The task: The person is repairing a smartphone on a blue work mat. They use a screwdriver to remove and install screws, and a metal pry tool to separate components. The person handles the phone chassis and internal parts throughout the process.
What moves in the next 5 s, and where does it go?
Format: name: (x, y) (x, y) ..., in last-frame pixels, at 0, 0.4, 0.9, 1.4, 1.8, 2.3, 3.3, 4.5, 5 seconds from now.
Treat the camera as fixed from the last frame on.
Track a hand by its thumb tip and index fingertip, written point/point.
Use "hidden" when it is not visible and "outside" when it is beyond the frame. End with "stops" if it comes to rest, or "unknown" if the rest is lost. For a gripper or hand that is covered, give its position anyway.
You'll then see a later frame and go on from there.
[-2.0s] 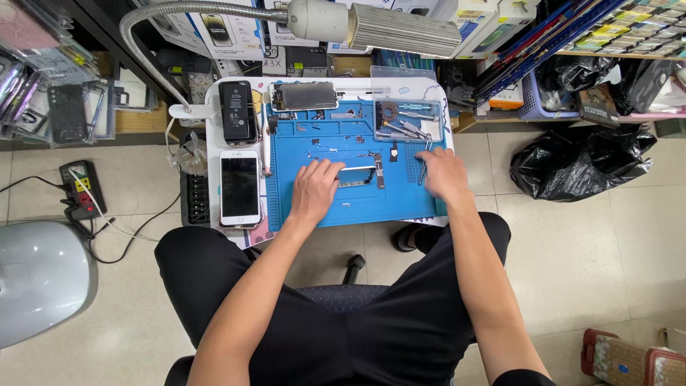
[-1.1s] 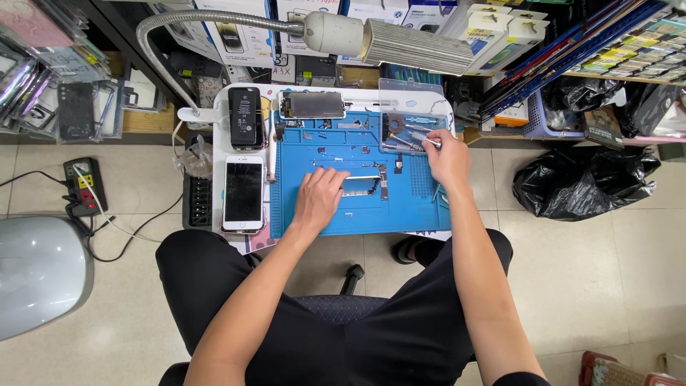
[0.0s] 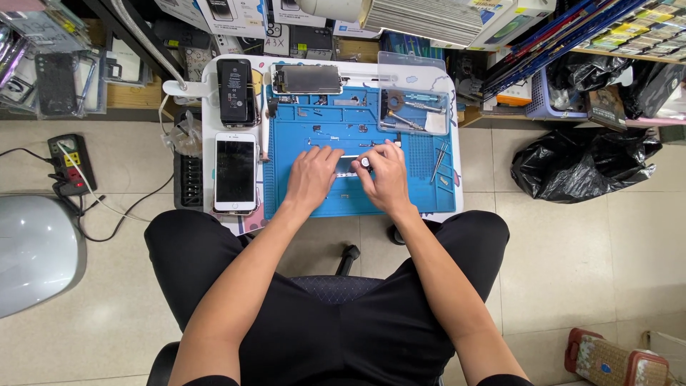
silver phone chassis: (349, 166) (348, 167) (352, 165) (352, 166) (355, 134) (344, 143) (346, 160) stops
silver precision screwdriver: (364, 163) (365, 162) (380, 157) (374, 161) (398, 150) (394, 152) (392, 157) (329, 156) (329, 155)
left hand: (333, 173)/(341, 153) (328, 171)/(341, 153) (333, 172)/(341, 153) (334, 171)/(344, 147) (340, 151)/(315, 124) (317, 140)/(326, 133) (308, 167)/(315, 157) stops
right hand: (354, 161)/(360, 162) (359, 161)/(361, 164) (376, 148)/(370, 159) (368, 161)/(364, 157) (382, 149)/(382, 148) (378, 149)/(376, 147) (377, 158)/(379, 149) (321, 155)/(327, 157) (321, 155)/(326, 156)

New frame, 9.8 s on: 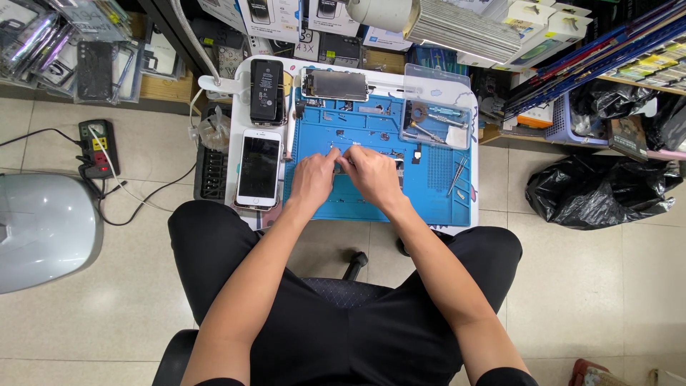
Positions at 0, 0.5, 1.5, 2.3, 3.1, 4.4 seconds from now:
left hand: (325, 169)/(335, 159) (328, 171)/(334, 158) (332, 168)/(325, 181) (326, 170)/(323, 178) (331, 169)/(328, 176) (334, 170)/(330, 169)
right hand: (342, 158)/(347, 161) (340, 158)/(347, 160) (335, 164)/(335, 158) (336, 161)/(331, 152) (332, 159)/(330, 153) (343, 160)/(343, 156)

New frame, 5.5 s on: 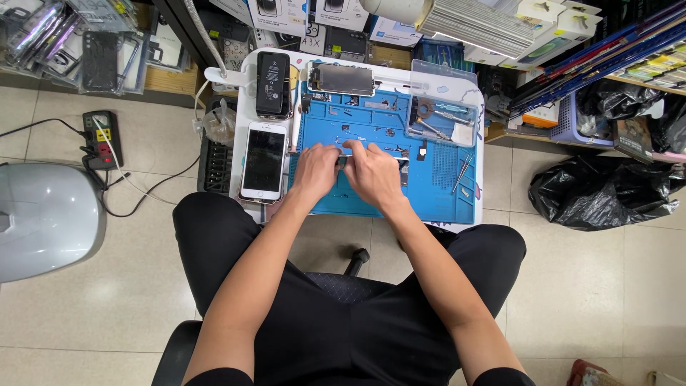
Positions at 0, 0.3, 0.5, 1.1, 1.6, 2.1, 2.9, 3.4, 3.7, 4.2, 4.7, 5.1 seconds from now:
right hand: (353, 155)/(348, 146) (352, 155)/(348, 146) (353, 152)/(347, 145) (351, 154)/(346, 147) (350, 152)/(347, 149) (354, 153)/(348, 146) (370, 151)/(363, 145) (365, 153)/(359, 146) (364, 153)/(359, 146) (363, 151)/(358, 145) (355, 150)/(353, 145) (357, 152)/(350, 143)

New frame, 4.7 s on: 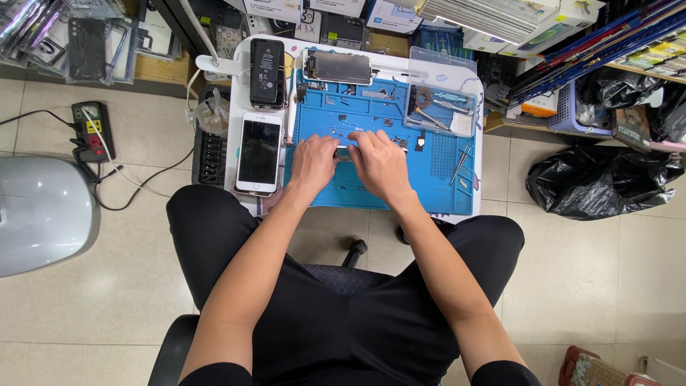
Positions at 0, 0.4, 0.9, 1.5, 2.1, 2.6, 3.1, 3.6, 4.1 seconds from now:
right hand: (352, 142)/(350, 138) (354, 144)/(347, 135) (355, 142)/(351, 135) (357, 145)/(352, 139) (357, 146)/(351, 137) (354, 145)/(350, 136) (359, 145)/(352, 138) (363, 151)/(357, 141) (363, 151)/(358, 140)

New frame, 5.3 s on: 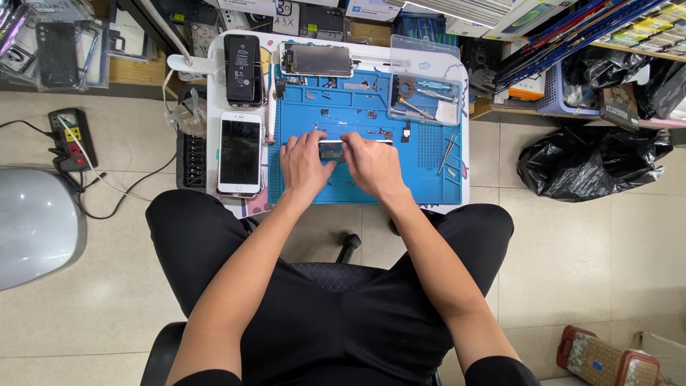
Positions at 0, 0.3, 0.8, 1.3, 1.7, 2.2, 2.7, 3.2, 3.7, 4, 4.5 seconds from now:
silver precision screwdriver: hidden hidden hidden hidden hidden hidden (367, 141) (439, 104) (428, 104) stops
left hand: (332, 165)/(322, 139) (331, 165)/(323, 140) (328, 163)/(324, 140) (335, 167)/(323, 139) (329, 160)/(323, 142) (320, 160)/(325, 141) (326, 155)/(337, 139) stops
right hand: (347, 144)/(346, 142) (352, 143)/(350, 141) (358, 142)/(356, 142) (358, 141)/(355, 141) (357, 142)/(355, 141) (358, 142)/(356, 142) (365, 137)/(359, 137) (446, 109)/(443, 102) (438, 115)/(437, 108) (448, 137)/(452, 133) (440, 154)/(437, 151)

